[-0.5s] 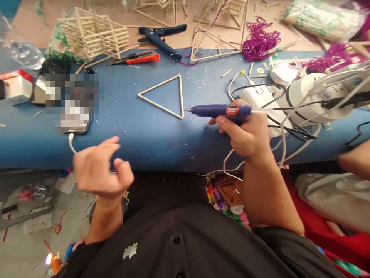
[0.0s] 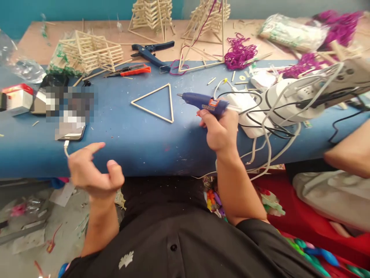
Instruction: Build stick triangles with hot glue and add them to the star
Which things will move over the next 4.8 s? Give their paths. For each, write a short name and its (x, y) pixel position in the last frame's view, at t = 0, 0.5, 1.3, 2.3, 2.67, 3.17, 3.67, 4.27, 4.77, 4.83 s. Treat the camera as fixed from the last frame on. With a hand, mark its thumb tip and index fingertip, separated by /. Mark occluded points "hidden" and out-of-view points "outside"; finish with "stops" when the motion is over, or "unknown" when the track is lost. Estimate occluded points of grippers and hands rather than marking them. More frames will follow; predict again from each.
blue hot glue gun: hidden hidden (208, 93) (221, 99) (220, 102) (215, 104) (211, 85) (207, 51) (202, 55) (202, 57)
left hand: (114, 161)/(103, 144) (216, 155)/(232, 142) (145, 121)/(151, 104) (175, 95)/(180, 81) (179, 95)/(183, 79) (178, 98)/(176, 89) (156, 102)/(150, 99) (137, 104)/(134, 101) stops

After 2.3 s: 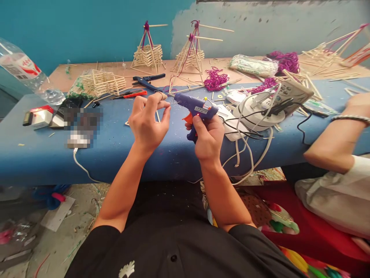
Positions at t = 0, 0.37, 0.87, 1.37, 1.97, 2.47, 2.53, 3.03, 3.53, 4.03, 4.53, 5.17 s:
blue hot glue gun: (195, 108) (195, 110) (192, 112) (191, 101) (190, 78) (186, 81) (186, 82) (186, 89) stops
white charging cable: (83, 168) (83, 168) (83, 168) (83, 168) (83, 168) (83, 168) (83, 168) (83, 168) (89, 177) (88, 180) (137, 171) (152, 167)
left hand: (164, 108)/(166, 97) (167, 107)/(168, 96) (167, 110)/(164, 103) (150, 112)/(146, 110) (136, 115)/(134, 113) (135, 115)/(134, 114) (135, 115)/(134, 114) (132, 161)/(129, 168) (83, 152)/(60, 147) (79, 148)/(60, 145) (140, 151)/(129, 146) (156, 158)/(144, 152)
right hand: (193, 114)/(193, 114) (192, 117)/(193, 116) (189, 118)/(190, 119) (186, 112)/(188, 109) (187, 85)/(187, 83) (179, 89)/(182, 85) (180, 92)/(184, 86) (176, 142)/(183, 154) (177, 142)/(183, 154) (178, 143)/(184, 155) (135, 165)/(134, 165) (153, 152)/(155, 155)

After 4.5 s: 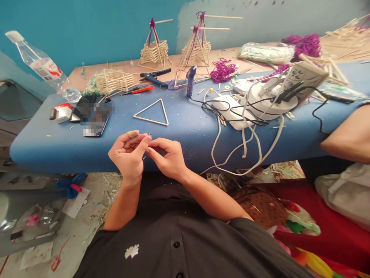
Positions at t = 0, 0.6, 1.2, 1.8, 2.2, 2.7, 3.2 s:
white charging cable: (145, 157) (159, 153) (171, 151) (171, 151) (158, 158) (113, 161) (111, 164)
left hand: (148, 136)/(137, 132) (162, 143)/(151, 138) (174, 152)/(161, 143) (166, 145)/(158, 139) (160, 139)/(148, 131) (93, 143)/(88, 143) (88, 144)/(91, 141)
right hand: (143, 149)/(142, 150) (158, 134)/(161, 138) (161, 128)/(171, 134) (161, 128)/(169, 136) (147, 146)/(154, 152) (130, 154)/(129, 155) (105, 107)/(108, 103)

